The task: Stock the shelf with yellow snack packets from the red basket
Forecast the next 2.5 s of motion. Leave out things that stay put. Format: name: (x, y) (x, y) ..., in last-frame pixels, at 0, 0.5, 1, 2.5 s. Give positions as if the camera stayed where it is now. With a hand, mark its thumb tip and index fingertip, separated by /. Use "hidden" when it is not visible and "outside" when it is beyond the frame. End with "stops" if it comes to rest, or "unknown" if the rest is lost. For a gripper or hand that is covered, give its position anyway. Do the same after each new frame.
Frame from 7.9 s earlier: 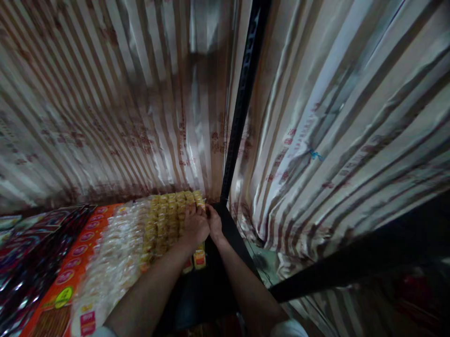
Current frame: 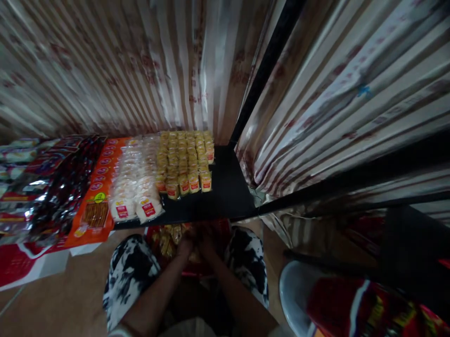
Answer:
yellow snack packets: hidden hidden (205, 234) (215, 157)
right hand: (196, 237)/(194, 228) (195, 240)/(193, 232) (205, 240)/(205, 228) (215, 160)/(215, 152)

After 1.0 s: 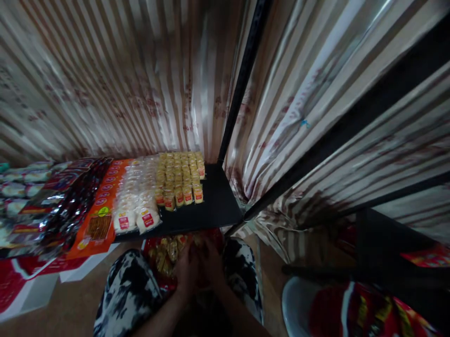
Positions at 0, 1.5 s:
yellow snack packets: (198, 242) (205, 173)
right hand: (199, 248)/(199, 237) (206, 175)/(205, 169)

